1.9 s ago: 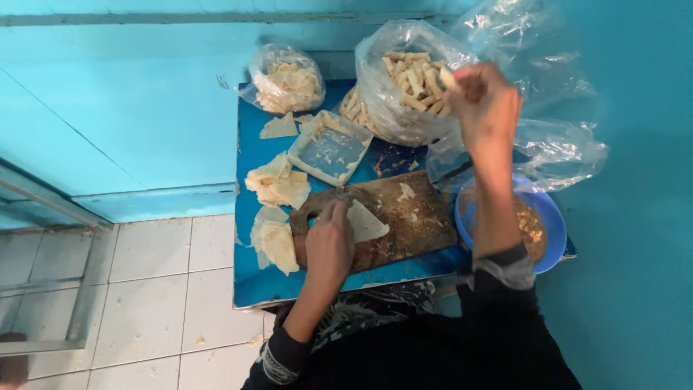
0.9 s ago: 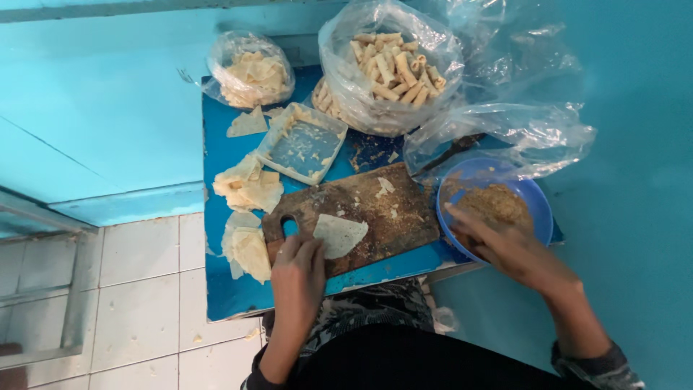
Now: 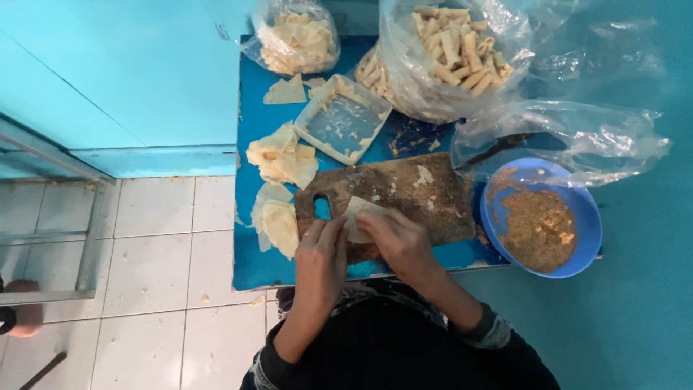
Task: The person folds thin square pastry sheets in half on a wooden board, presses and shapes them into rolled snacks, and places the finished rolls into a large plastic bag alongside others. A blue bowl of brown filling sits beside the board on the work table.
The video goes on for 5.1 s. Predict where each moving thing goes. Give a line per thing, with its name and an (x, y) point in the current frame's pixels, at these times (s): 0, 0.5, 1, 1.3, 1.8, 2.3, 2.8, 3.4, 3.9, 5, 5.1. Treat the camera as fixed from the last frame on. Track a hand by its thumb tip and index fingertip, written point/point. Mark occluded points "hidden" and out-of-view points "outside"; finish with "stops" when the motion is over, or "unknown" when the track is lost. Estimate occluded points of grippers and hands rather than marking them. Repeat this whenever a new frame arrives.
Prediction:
pastry wrapper for a roll: (363, 218) (369, 218) (363, 218) (362, 211) (358, 210) (361, 216) (364, 219) (363, 210) (355, 205) hidden hidden
left hand: (344, 231)/(344, 217) (359, 225)/(361, 204) (356, 239)/(354, 227) (357, 243)/(356, 225) (357, 226)/(348, 226) (356, 230)/(350, 221) (349, 235)/(348, 223) (353, 218)/(352, 208) (327, 218)/(329, 201) (301, 232)/(300, 222) (295, 232)/(292, 221)
right hand: (363, 227)/(362, 214) (386, 219)/(395, 214) (383, 227)/(380, 218) (378, 238)/(372, 225) (370, 222)/(370, 218) (373, 228)/(377, 219) (374, 230)/(377, 224) (370, 212)/(373, 207) (360, 194)/(368, 188) (503, 47)/(503, 35) (497, 55)/(506, 40)

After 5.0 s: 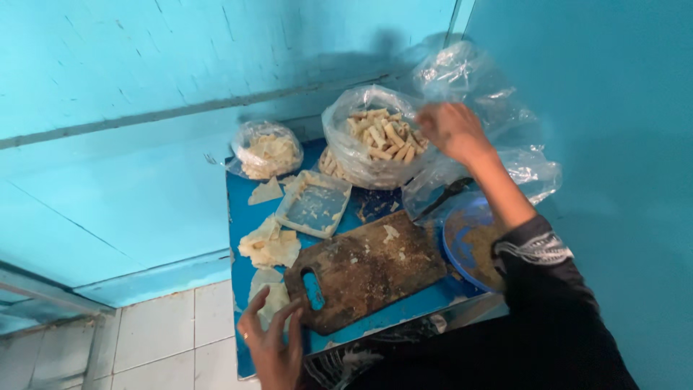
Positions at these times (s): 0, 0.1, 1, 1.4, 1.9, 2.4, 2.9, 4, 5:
pastry wrapper for a roll: hidden hidden (359, 283) (344, 291) (323, 289) (295, 300) (304, 292) (326, 301) (338, 263)
left hand: (298, 313)/(295, 303) (293, 314)/(288, 304) (355, 293)/(350, 275) (339, 303)/(333, 292) (326, 297)/(319, 287) (302, 304)/(283, 287) (310, 298)/(290, 279) (335, 304)/(323, 280) (341, 307)/(323, 270)
right hand: (423, 128)/(421, 120) (422, 134)/(425, 123) (378, 275)/(369, 259) (359, 294)/(350, 276) (343, 285)/(331, 276) (336, 233)/(329, 226) (335, 260)/(322, 238) (350, 299)/(349, 278) (361, 250)/(354, 244)

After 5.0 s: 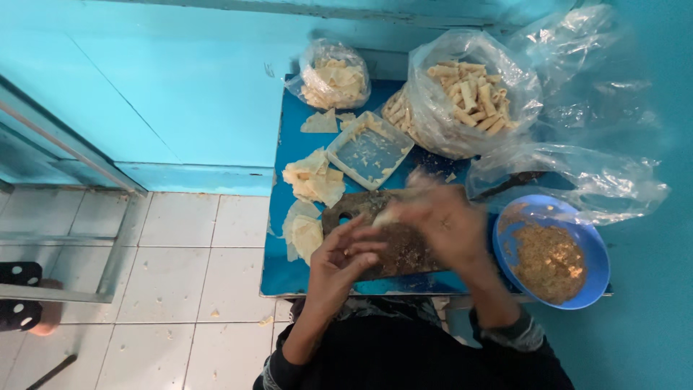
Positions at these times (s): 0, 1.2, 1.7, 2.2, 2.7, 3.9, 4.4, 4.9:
stack of pastry sheets: (306, 236) (300, 224) (351, 205) (365, 242) (373, 243) (319, 258) stops
small torn pastry piece: hidden hidden hidden hidden hidden (426, 212) (382, 229) (370, 154)
left hand: (372, 259)/(363, 218) (287, 251)/(287, 243) (295, 247)/(283, 233) (347, 244)/(358, 236) (350, 250)/(361, 241) (300, 262)/(307, 254) stops
right hand: (411, 212)/(407, 204) (299, 257)/(283, 221) (363, 204)/(369, 165) (397, 244)/(399, 217) (411, 234)/(416, 208) (438, 210)/(447, 194) (398, 218)/(395, 190) (394, 156)/(393, 127)

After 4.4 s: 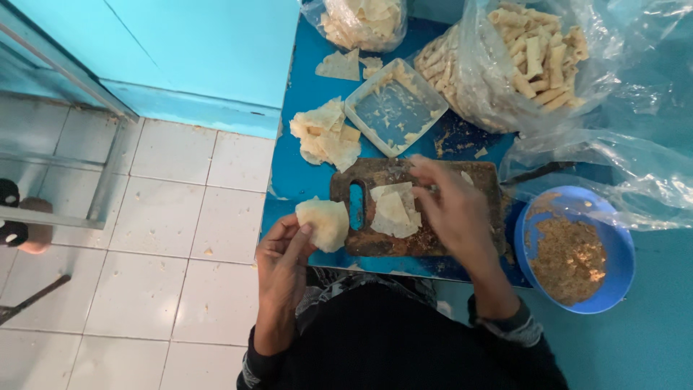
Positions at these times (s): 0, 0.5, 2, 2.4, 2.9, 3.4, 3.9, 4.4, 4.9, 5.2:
stack of pastry sheets: (324, 223) (324, 222) (375, 191) (382, 187) (303, 203) (330, 206) (361, 200) (316, 205) (322, 209) (302, 206)
torn pastry sheet: (394, 216) (394, 216) (394, 216) (394, 216) (403, 157) hidden hidden hidden hidden hidden
small torn pastry piece: (394, 202) (396, 114) hidden hidden hidden hidden hidden hidden hidden hidden
fan-shaped pastry sheet: hidden hidden hidden hidden hidden hidden (382, 215) (380, 216) (400, 222) (415, 226)
pastry scrap: hidden hidden hidden hidden hidden hidden hidden hidden (377, 197) (394, 168)
left hand: (305, 226)/(310, 214) (302, 224)/(309, 212) (358, 222)/(372, 209) (383, 206)/(380, 194) (280, 204)/(286, 200) (306, 209)/(312, 200) (351, 209)/(348, 206) (296, 206)/(298, 203) (302, 207)/(317, 191) (283, 197)/(302, 192)
right hand: (414, 191)/(417, 159) (423, 119)/(429, 83) (384, 216)/(400, 190) (403, 210)/(422, 178) (413, 153)/(414, 134) outside (395, 205)/(405, 172) (418, 222)/(413, 198) (386, 206)/(384, 181) (412, 159)/(411, 131)

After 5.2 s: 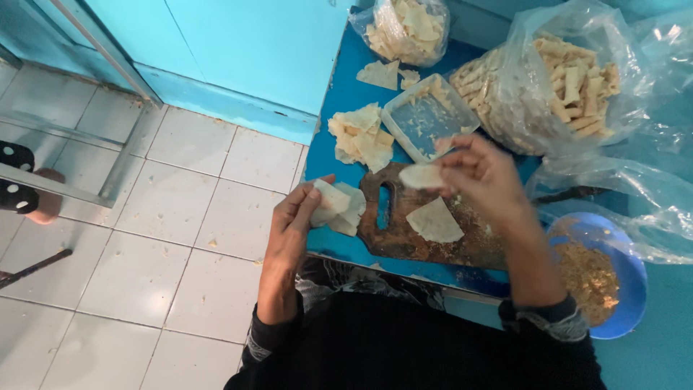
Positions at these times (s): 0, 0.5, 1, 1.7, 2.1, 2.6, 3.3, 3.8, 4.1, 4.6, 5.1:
stack of pastry sheets: (329, 202) (324, 208) (353, 194) (338, 201) stops
pastry scrap: (422, 175) outside hidden hidden hidden hidden hidden hidden hidden hidden hidden
pastry wrapper for a roll: hidden hidden hidden (447, 245) (445, 219) (443, 223) (441, 223) (449, 223) (449, 223) (449, 223) (443, 222)
left hand: (315, 190)/(332, 187) (311, 199)/(324, 209) (328, 180)/(338, 183) (427, 243)/(428, 224) (419, 245)/(428, 231) (419, 251)/(430, 228) (420, 251)/(429, 229) (401, 245)/(422, 226) (401, 233)/(398, 221) (409, 236)/(405, 231) (420, 243)/(421, 234)
right hand: (442, 169)/(443, 142) outside (399, 140)/(386, 92) (445, 250)/(452, 182) (442, 234)/(458, 180) (475, 233)/(431, 206) (481, 220)/(444, 193) (580, 269)/(593, 234) (551, 286)/(569, 256) (432, 247)/(434, 229) (450, 248)/(463, 241)

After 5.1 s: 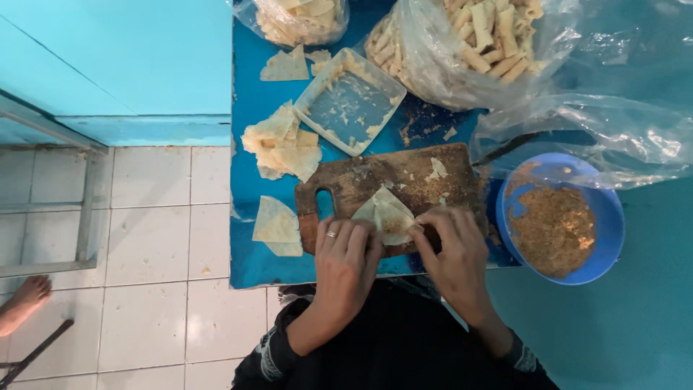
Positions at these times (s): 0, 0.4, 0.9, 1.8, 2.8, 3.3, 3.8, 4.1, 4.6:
pastry wrapper for a roll: (384, 217) (388, 215) (386, 212) (383, 205) (379, 201) (381, 198) (482, 133) hidden hidden
left hand: (375, 238)/(372, 229) (384, 231)/(384, 221) (367, 248)/(373, 226) (377, 222)/(377, 215) (370, 216)/(374, 190) (374, 215)/(365, 202) (374, 214)/(364, 197) (336, 219)/(328, 207) (338, 230)/(326, 219)
right hand: (410, 231)/(421, 221) (413, 231)/(423, 220) (397, 250)/(393, 227) (389, 227)/(392, 214) (389, 206)/(393, 199) (388, 205)/(390, 190) (493, 135)/(499, 121) outside (453, 155)/(448, 125)

